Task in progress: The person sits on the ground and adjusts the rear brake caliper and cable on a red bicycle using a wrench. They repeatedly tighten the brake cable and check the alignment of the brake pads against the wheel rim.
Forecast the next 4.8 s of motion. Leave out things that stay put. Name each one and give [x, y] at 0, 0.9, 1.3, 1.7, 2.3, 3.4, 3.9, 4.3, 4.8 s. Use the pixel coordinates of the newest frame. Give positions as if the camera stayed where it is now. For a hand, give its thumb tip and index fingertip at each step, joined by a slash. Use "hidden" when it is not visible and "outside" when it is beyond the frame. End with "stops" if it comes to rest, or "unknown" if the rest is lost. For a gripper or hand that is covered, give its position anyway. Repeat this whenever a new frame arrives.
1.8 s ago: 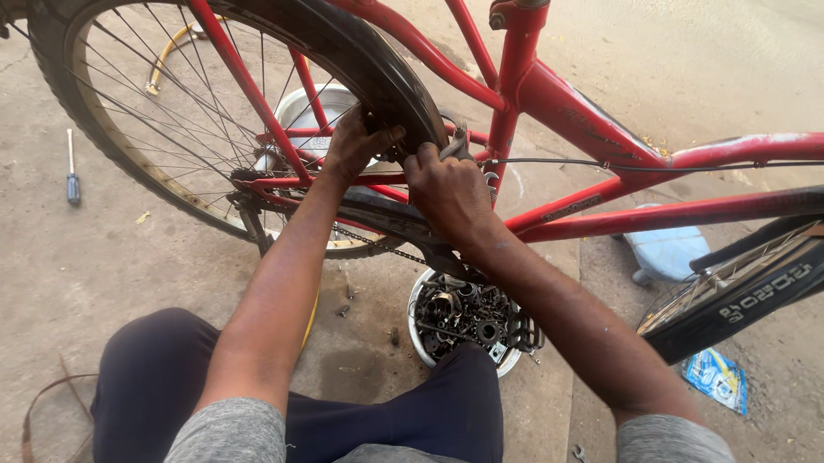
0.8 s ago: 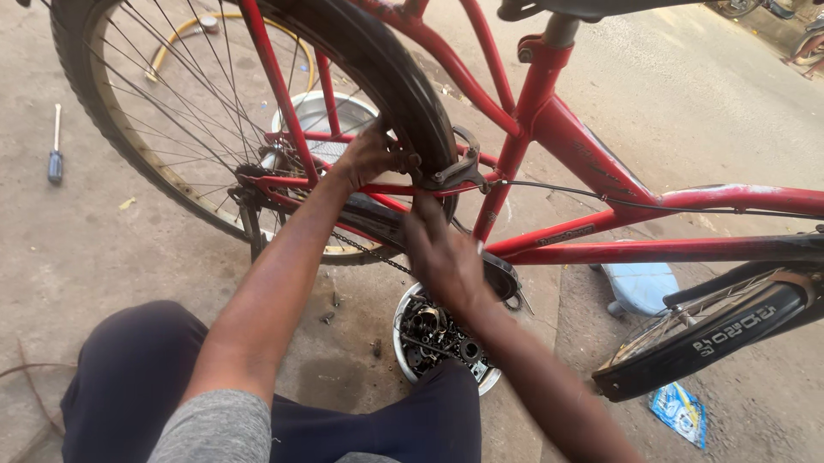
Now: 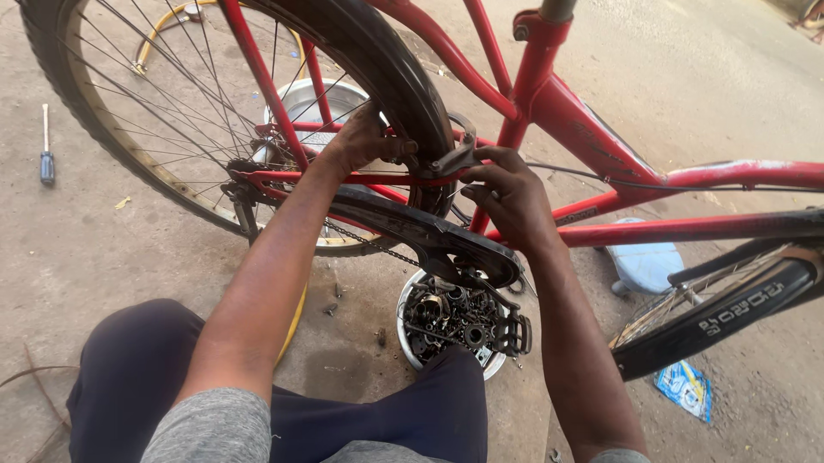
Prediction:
metal rear brake caliper: [457, 156] [465, 153] [463, 151] [465, 153] [468, 150] [441, 152] [454, 154] [437, 163] [448, 165]
left hand: [416, 149]/[408, 104] [438, 181]/[435, 158] [431, 176]/[432, 163] [434, 182]/[432, 159] [420, 125]/[390, 100] [417, 121]/[418, 111] [418, 132]/[415, 104] [417, 121]/[411, 106] [407, 130]/[403, 105]
right hand: [464, 191]/[462, 175] [472, 178]/[479, 168] [468, 178]/[473, 168] [468, 175]/[473, 163] [469, 176]/[473, 166] [453, 105]/[443, 98] [447, 96]/[439, 89] [446, 100]/[436, 79] [464, 208]/[461, 202]

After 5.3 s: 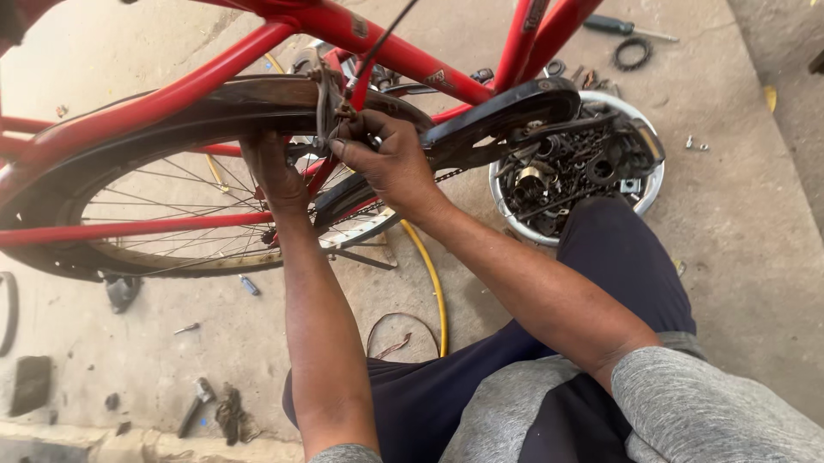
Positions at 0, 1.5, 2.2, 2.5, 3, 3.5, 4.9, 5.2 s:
metal rear brake caliper: [330, 103] [330, 100] [331, 97] [333, 101] [333, 96] [350, 88] [336, 90] [343, 86]
left hand: [269, 131]/[260, 102] [269, 130]/[256, 99] [272, 131]/[256, 96] [269, 128]/[255, 101] [274, 122]/[265, 106] [282, 111]/[272, 99] [292, 103]/[274, 92] [295, 105]/[285, 93]
right hand: [337, 146]/[338, 139] [334, 131]/[337, 125] [336, 128]/[338, 127] [333, 133]/[338, 129] [336, 133]/[340, 131] [374, 17]/[377, 37] [333, 117]/[335, 107] [334, 111]/[339, 99]

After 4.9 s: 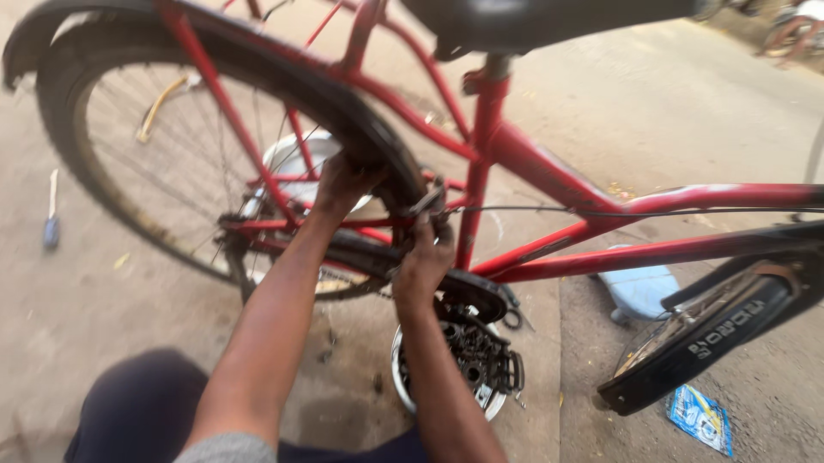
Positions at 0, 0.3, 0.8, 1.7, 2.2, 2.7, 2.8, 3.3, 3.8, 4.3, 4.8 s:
small silver wrench: hidden hidden hidden hidden hidden hidden hidden [434, 295] [425, 263] [417, 232] [406, 225]
right hand: [428, 216]/[428, 210] [429, 213]/[430, 207] [412, 214]/[421, 205] [396, 209]/[406, 203] [389, 215]/[407, 203] [391, 250]/[397, 239] [407, 267]/[393, 266] [428, 304]/[412, 270] [383, 338]/[373, 337] [428, 254]/[417, 229] [420, 244]/[407, 219]

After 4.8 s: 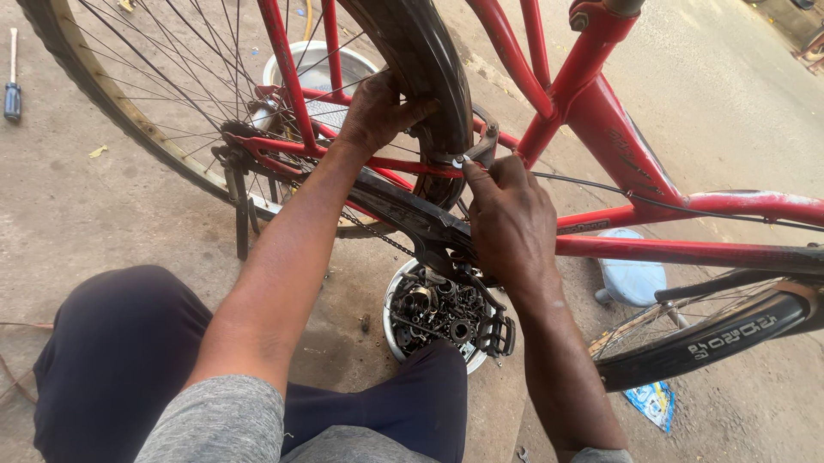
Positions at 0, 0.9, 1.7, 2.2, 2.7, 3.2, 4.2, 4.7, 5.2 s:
small silver wrench: [465, 171] [463, 184] [430, 164] [471, 182] [453, 178] [448, 191] [400, 211] [458, 183] [450, 170]
left hand: [438, 104]/[426, 76] [437, 103]/[426, 74] [431, 103]/[422, 75] [434, 104]/[423, 78] [432, 102]/[422, 79] [428, 105]/[419, 81] [424, 99]/[416, 78] [417, 88]/[412, 74] [425, 100]/[419, 79]
right hand: [476, 196]/[468, 165] [472, 209]/[463, 190] [370, 172]/[366, 165] [487, 211]/[469, 199] [424, 202]/[420, 186] [440, 232]/[426, 217] [396, 242]/[382, 234] [451, 217]/[430, 202] [424, 180]/[415, 156]

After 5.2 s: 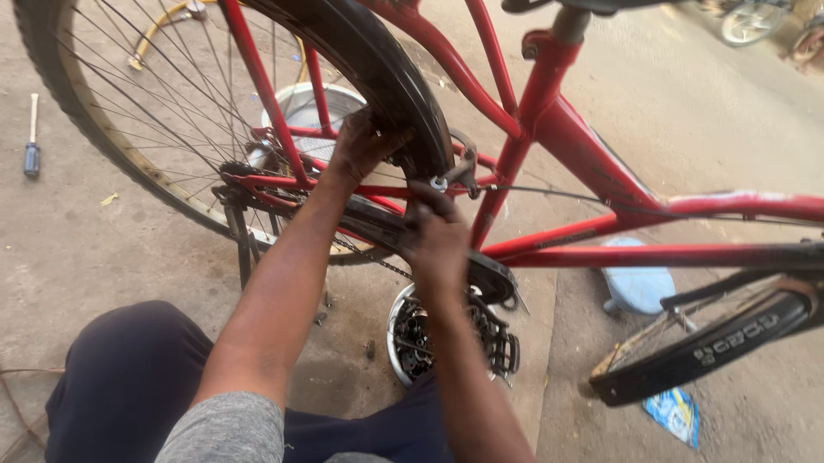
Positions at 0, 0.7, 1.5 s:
small silver wrench: [436, 193] [447, 208] [444, 198]
right hand: [413, 204]/[403, 182] [444, 222]/[427, 218] [408, 197]/[401, 194]

